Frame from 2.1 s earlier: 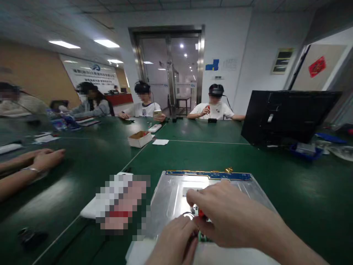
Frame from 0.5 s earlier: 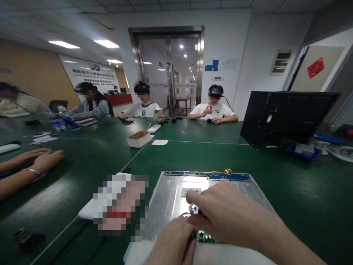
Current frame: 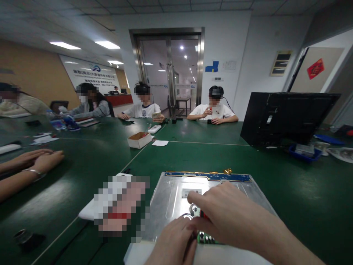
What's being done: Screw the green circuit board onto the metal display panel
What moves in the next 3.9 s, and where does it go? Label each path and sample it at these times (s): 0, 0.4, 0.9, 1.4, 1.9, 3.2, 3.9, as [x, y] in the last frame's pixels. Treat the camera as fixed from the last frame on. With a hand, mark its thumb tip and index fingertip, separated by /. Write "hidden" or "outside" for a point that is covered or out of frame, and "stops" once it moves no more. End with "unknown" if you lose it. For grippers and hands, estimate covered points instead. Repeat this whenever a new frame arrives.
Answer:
right hand: [191, 223]/[194, 210] [201, 228]/[197, 218] [204, 230]/[196, 219] [202, 226]/[197, 218] [198, 222]/[199, 219] [200, 229]/[196, 218] [193, 221]/[199, 212]

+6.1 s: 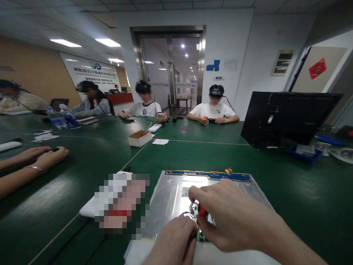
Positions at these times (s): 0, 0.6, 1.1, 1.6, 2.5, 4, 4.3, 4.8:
right hand: [200, 221]/[195, 210] [193, 217]/[201, 213] [199, 218]/[199, 213] [199, 214]/[199, 210] [195, 215]/[195, 207] [203, 223]/[195, 214] [196, 221]/[199, 215] [195, 220]/[197, 216]

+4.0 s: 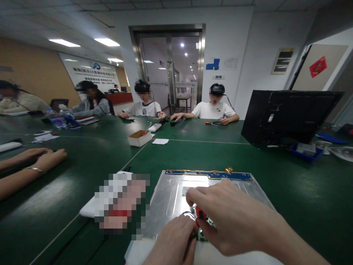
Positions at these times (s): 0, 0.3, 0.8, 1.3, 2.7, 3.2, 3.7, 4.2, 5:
orange and black screwdriver: [201, 214] [202, 212] [200, 213] [201, 213] [202, 211] [201, 211] [200, 209] [203, 208] [229, 177]
left hand: [193, 239]/[199, 237] [192, 241]/[200, 236] [195, 239]/[201, 235] [195, 238]/[199, 236] [193, 238]/[199, 238] [193, 238]/[199, 236] [193, 238]/[198, 239] [191, 244]/[197, 240] [182, 211]/[185, 215]
right hand: [204, 223]/[196, 214] [196, 220]/[200, 215] [196, 220]/[198, 216] [199, 219]/[199, 215] [198, 218]/[199, 213] [199, 220]/[200, 212] [200, 216]/[198, 212] [201, 213]/[203, 210] [233, 175]/[235, 171]

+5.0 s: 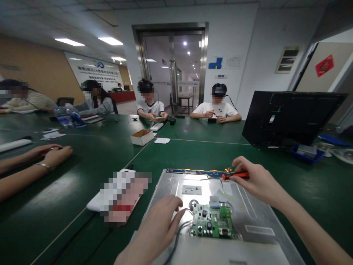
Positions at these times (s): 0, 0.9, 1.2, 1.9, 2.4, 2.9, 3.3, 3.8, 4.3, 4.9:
orange and black screwdriver: [227, 177] [233, 182] [232, 183] [233, 184] [236, 180] [237, 178] [234, 180] [235, 179] [240, 170] [240, 185]
left hand: [181, 208]/[184, 212] [190, 188]/[191, 193] [190, 189]/[190, 193] [187, 192]/[189, 195] [203, 196]/[206, 199] [221, 194]/[222, 195] [225, 206]/[227, 206] [224, 205]/[228, 207] stops
right hand: [231, 176]/[233, 171] [236, 182]/[234, 178] [235, 183]/[233, 177] [236, 183]/[233, 176] [239, 179]/[236, 174] [240, 178]/[237, 174] [237, 181]/[234, 177] [236, 179]/[236, 178] [246, 165]/[247, 163] [240, 182]/[241, 165]

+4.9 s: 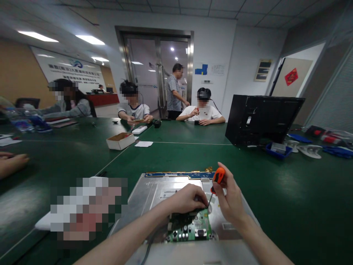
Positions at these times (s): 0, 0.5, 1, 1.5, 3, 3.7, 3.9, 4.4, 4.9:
right hand: [215, 181]/[216, 164] [213, 184]/[214, 166] [211, 184]/[213, 165] [210, 184]/[212, 166] [210, 186]/[212, 166] stops

